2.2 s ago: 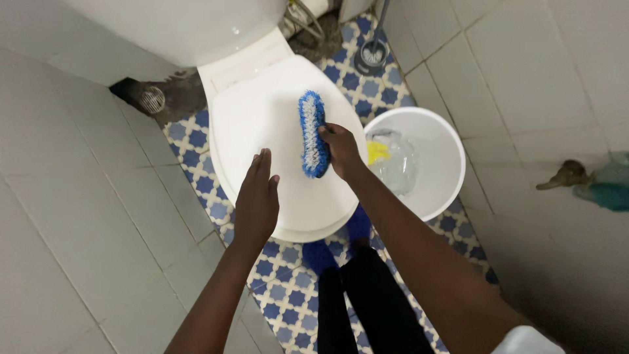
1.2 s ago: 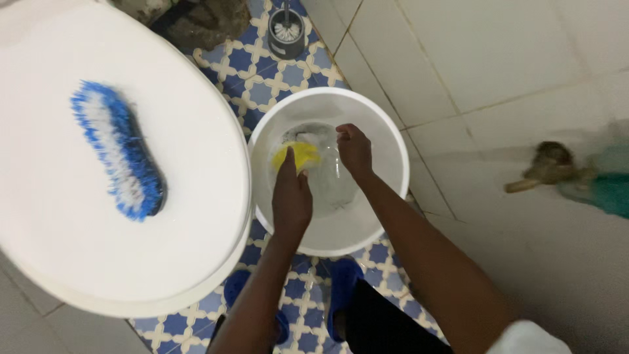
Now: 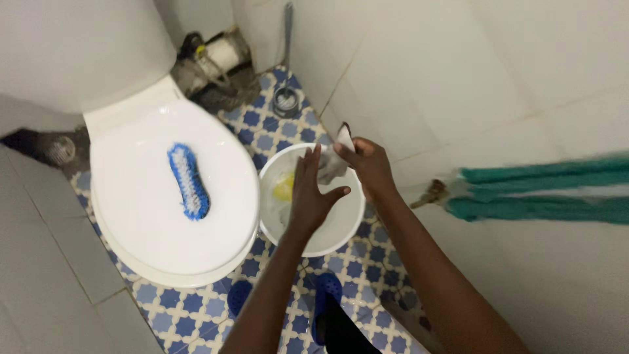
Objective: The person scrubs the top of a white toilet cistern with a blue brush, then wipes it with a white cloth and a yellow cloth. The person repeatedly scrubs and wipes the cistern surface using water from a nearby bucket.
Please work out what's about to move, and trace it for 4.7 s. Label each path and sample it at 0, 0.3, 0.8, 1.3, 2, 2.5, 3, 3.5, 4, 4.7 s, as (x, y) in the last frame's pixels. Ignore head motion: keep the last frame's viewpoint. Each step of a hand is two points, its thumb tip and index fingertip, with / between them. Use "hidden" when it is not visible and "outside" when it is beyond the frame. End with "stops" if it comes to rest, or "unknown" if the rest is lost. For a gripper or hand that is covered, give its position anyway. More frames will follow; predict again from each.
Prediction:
white cloth with dark trim: (334, 160) (384, 106) (433, 121) (450, 109) (403, 130) (216, 36) hidden hidden outside outside
left hand: (348, 193)/(316, 148) (368, 141)/(346, 113) (442, 151)/(397, 64) (432, 107)/(426, 76) (377, 134)/(367, 135) (201, 15)/(202, 13) outside unknown
right hand: (337, 144)/(344, 155) (412, 93)/(403, 89) (436, 86)/(373, 91) (390, 151)/(393, 139) (392, 127)/(398, 114) (234, 51)/(238, 11) unknown

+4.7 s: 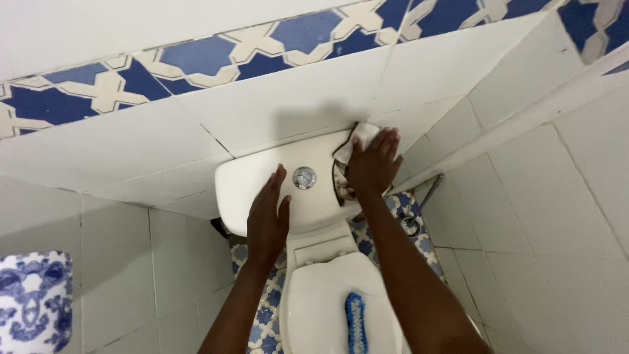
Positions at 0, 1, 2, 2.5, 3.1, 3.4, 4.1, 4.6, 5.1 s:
white cloth with dark trim: (354, 157) (314, 207) (339, 160) (381, 163) (330, 207) (266, 200) (238, 207) (337, 206) (296, 160)
left hand: (287, 196)/(279, 167) (226, 226)/(213, 199) (329, 185)/(321, 164) (333, 186)/(330, 166) (258, 205)/(253, 185) (198, 216)/(189, 196) (193, 220)/(185, 201) (241, 204)/(232, 185) (296, 182)/(279, 164)
right hand: (353, 138)/(386, 127) (321, 232)/(295, 234) (325, 157)/(319, 134) (395, 145)/(400, 144) (326, 199)/(361, 210) (239, 201)/(271, 187) (243, 239)/(215, 225) (358, 232)/(330, 232) (287, 184)/(276, 163)

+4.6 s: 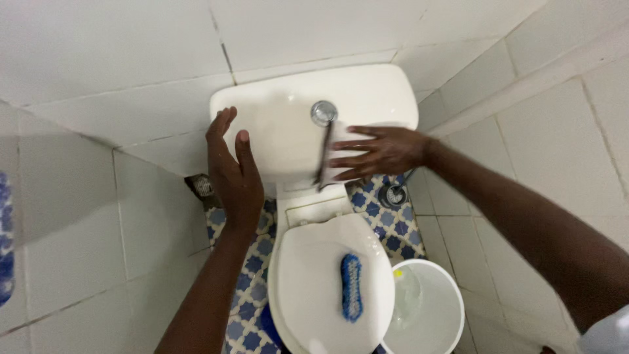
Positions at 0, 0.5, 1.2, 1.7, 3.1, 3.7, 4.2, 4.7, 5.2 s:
white cloth with dark trim: (339, 153) (339, 87) (345, 115) (283, 158) (507, 314) (452, 272) (461, 278) stops
yellow cloth: (398, 273) (398, 273) (398, 273) (398, 273) (398, 273) (398, 273) (380, 270) (374, 281) (399, 283)
left hand: (242, 134)/(229, 112) (306, 111)/(285, 91) (255, 141)/(233, 122) (226, 169)/(202, 149) (453, 290)/(456, 280) (400, 248)/(401, 242) (407, 235)/(411, 224) (426, 262)/(429, 247) (429, 267)/(427, 253)
right hand: (363, 180)/(334, 179) (290, 121)/(275, 97) (301, 116)/(336, 91) (299, 178)/(274, 175) (474, 288)/(473, 281) (446, 258)/(446, 257) (382, 273)/(384, 263) (378, 270)/(379, 267) (375, 266)/(382, 260)

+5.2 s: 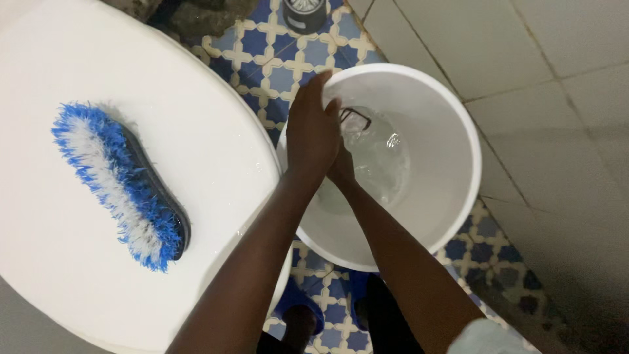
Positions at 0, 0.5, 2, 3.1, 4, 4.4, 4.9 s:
yellow cloth: (329, 159) (327, 119) hidden hidden hidden hidden hidden
left hand: (335, 103)/(325, 78) (302, 124)/(291, 130) unknown
right hand: (315, 154)/(329, 143) (338, 113)/(349, 99) outside outside outside outside outside

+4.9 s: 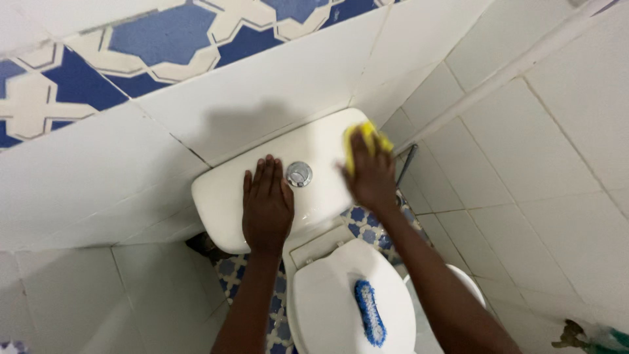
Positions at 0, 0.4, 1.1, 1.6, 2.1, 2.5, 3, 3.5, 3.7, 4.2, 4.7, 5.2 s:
yellow cloth: (366, 143) (359, 142) (335, 152) (307, 207) (265, 184) (250, 198) (349, 144) (363, 132) (369, 166) (369, 135) (359, 128) (360, 167)
left hand: (283, 179)/(275, 160) (283, 179)/(276, 160) (282, 176)/(278, 165) (230, 205)/(228, 187) (185, 235)/(186, 213) (194, 236)/(193, 210) (272, 196)/(266, 176) (305, 173)/(293, 152) (306, 174)/(296, 152) (305, 174)/(296, 153) (304, 177)/(294, 155) (300, 178)/(288, 157)
right hand: (327, 167)/(347, 132) (325, 166)/(336, 132) (317, 184)/(317, 152) (301, 246)/(288, 212) (246, 215)/(240, 181) (227, 221)/(220, 191) (321, 151)/(336, 124) (332, 142)/(353, 113) (339, 183)/(352, 148) (343, 147)/(360, 118) (326, 136)/(348, 108) (326, 184)/(342, 152)

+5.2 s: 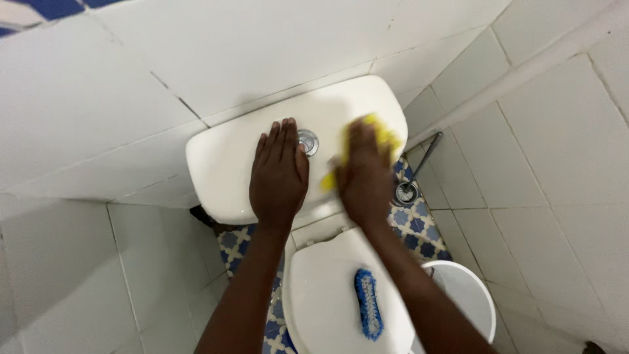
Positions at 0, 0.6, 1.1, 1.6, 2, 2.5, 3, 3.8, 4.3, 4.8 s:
yellow cloth: (368, 143) (267, 129) (327, 115) (351, 139) (367, 126) (380, 90) (377, 87) (354, 117) (255, 134) (326, 169)
left hand: (299, 146)/(290, 121) (225, 159)/(220, 132) (268, 184)/(241, 152) (317, 162)/(289, 131) (332, 130)/(319, 108) (328, 135)/(318, 112) (345, 129)/(333, 105) (290, 156)/(265, 128) (220, 179)/(210, 157) (235, 221)/(227, 193)
right hand: (328, 158)/(350, 124) (233, 157)/(232, 122) (298, 126)/(309, 94) (330, 164)/(333, 131) (338, 150)/(341, 116) (364, 95)/(381, 74) (375, 80)/(390, 67) (326, 139)/(336, 105) (225, 182)/(229, 135) (321, 187)/(308, 170)

